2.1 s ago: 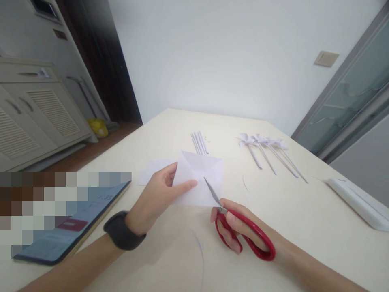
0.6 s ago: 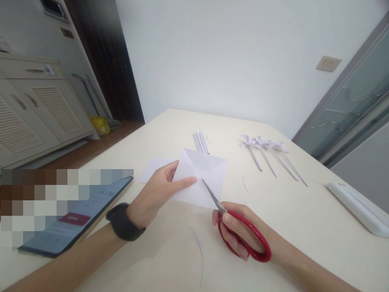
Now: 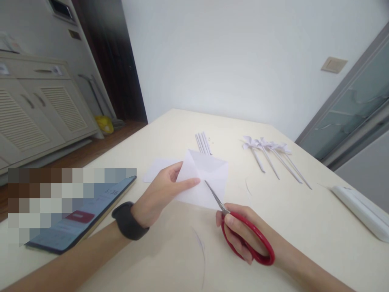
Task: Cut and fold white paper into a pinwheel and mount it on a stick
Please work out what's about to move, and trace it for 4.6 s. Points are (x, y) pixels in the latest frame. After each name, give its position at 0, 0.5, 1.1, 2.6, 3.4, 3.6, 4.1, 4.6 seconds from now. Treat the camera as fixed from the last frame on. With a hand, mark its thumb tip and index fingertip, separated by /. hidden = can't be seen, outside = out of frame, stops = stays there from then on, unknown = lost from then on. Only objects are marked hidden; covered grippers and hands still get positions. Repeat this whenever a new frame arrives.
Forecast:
white creased paper square: (204, 177) (203, 178) (200, 179) (220, 183) (218, 185) (216, 187) (220, 189) (215, 185)
red-handled scissors: (232, 221) (230, 220) (230, 220) (256, 188) (258, 195) (254, 196) (258, 197) (252, 194)
left hand: (202, 178)/(204, 165) (202, 177)/(205, 167) (198, 176)/(200, 167) (192, 166)/(207, 167) (211, 193)/(207, 163) (209, 190)/(207, 163) (217, 208)/(219, 189) (216, 205)/(202, 227)
right hand: (225, 213)/(223, 231) (223, 216)/(222, 233) (221, 218)/(220, 232) (243, 192)/(248, 182) (241, 197)/(247, 189) (238, 201)/(241, 195) (241, 199)/(244, 193) (240, 201)/(243, 194)

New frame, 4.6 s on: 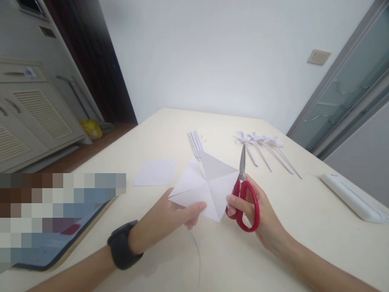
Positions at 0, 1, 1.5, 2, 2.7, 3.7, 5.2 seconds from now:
white creased paper square: (205, 183) (175, 159) (172, 158) (187, 171) (189, 169) (190, 168) (192, 168)
red-handled scissors: (243, 189) (231, 209) (224, 218) (224, 223) (222, 224) (221, 225) (221, 227)
left hand: (207, 204)/(193, 227) (185, 177)/(169, 202) (181, 176)/(167, 201) (194, 192)/(176, 217) (194, 190)/(177, 214) (194, 189)/(177, 215) (196, 190)/(182, 214)
right hand: (231, 198)/(234, 190) (237, 207)/(214, 209) (227, 223)/(206, 215) (218, 228)/(207, 223) (220, 219)/(206, 227) (211, 226)/(201, 228) (210, 232)/(206, 235)

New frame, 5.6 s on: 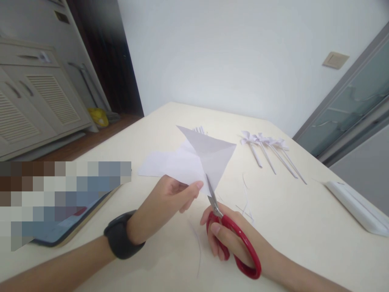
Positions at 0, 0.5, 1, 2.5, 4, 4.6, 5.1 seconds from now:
white creased paper square: (199, 160) (198, 161) (198, 160) (199, 163) (206, 171) stops
red-handled scissors: (223, 223) (222, 222) (221, 222) (228, 225) (229, 228) (227, 229) (225, 228)
left hand: (201, 183)/(185, 206) (201, 183)/(188, 204) (201, 183)/(188, 204) (203, 186)/(187, 209) (209, 198)/(194, 219) stops
right hand: (213, 227)/(208, 228) (212, 224)/(206, 226) (211, 222)/(202, 223) (233, 217)/(212, 233) (223, 226)/(210, 238) (218, 228)/(213, 241) (212, 232)/(206, 234)

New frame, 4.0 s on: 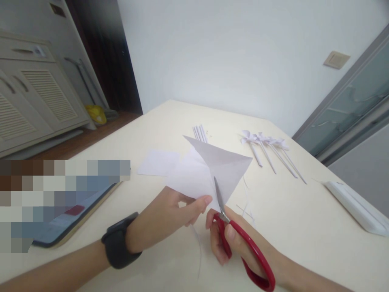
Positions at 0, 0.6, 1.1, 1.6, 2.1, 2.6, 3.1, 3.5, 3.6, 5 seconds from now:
left hand: (211, 198)/(195, 220) (210, 199)/(194, 220) (210, 200)/(196, 221) (209, 200)/(193, 221) (208, 198)/(190, 222) (210, 198)/(193, 221) (210, 199)/(193, 220) (207, 201)/(191, 221) (207, 200)/(192, 219) (213, 206)/(200, 229)
right hand: (225, 227)/(212, 238) (220, 229)/(214, 241) (214, 233)/(207, 234) (213, 227)/(208, 238) (214, 225)/(214, 242) (214, 223)/(215, 245) (213, 224)/(213, 244) (214, 224)/(219, 253) (211, 227)/(217, 251) (236, 235)/(217, 254)

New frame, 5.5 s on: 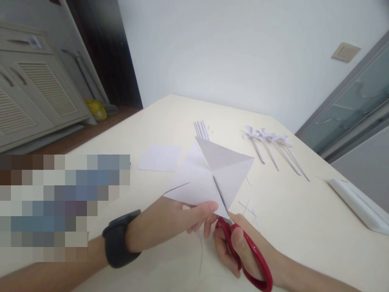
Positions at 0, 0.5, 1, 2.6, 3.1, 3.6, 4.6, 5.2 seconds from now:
white creased paper square: (211, 173) (211, 174) (210, 174) (199, 168) (202, 202) (207, 191) (198, 163) (198, 162)
red-handled scissors: (235, 232) (235, 232) (236, 230) (234, 229) (243, 205) (251, 205) (246, 214) (230, 218)
left hand: (216, 203)/(193, 230) (216, 204)/(189, 230) (216, 205)/(191, 228) (199, 182)/(177, 207) (198, 208)/(197, 205) (206, 192)/(204, 194) (196, 171)/(187, 181) (193, 170)/(185, 179)
right hand: (232, 226)/(209, 244) (229, 230)/(213, 247) (227, 229)/(212, 244) (217, 226)/(216, 242) (236, 190)/(235, 229) (230, 204)/(246, 223) (234, 207)/(215, 200) (225, 230)/(217, 210)

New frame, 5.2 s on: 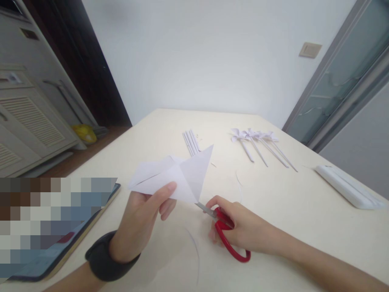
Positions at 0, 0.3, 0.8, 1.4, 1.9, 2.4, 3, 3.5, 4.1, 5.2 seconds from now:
white creased paper square: (179, 175) (180, 176) (215, 213) (221, 223) (223, 224) (223, 218) (218, 220) (225, 239) (213, 197) (180, 162)
red-handled scissors: (221, 222) (220, 209) (223, 179) (227, 177) (226, 175) (224, 170) (215, 169) (208, 178) (236, 164) (225, 223)
left hand: (176, 183)/(168, 193) (176, 184)/(167, 195) (203, 215)/(214, 197) (210, 232)/(220, 202) (215, 232)/(225, 202) (216, 227)/(226, 204) (212, 226)/(222, 219) (214, 250)/(232, 215) (207, 208)/(209, 213) (181, 183)/(168, 201)
right hand: (216, 235)/(208, 217) (223, 219)/(212, 199) (221, 209)/(219, 197) (224, 197)/(222, 184) (221, 190)/(220, 181) (231, 175)/(225, 168) (231, 184)/(226, 169) (219, 194)/(216, 187) (234, 176)/(233, 177) (214, 236)/(214, 231)

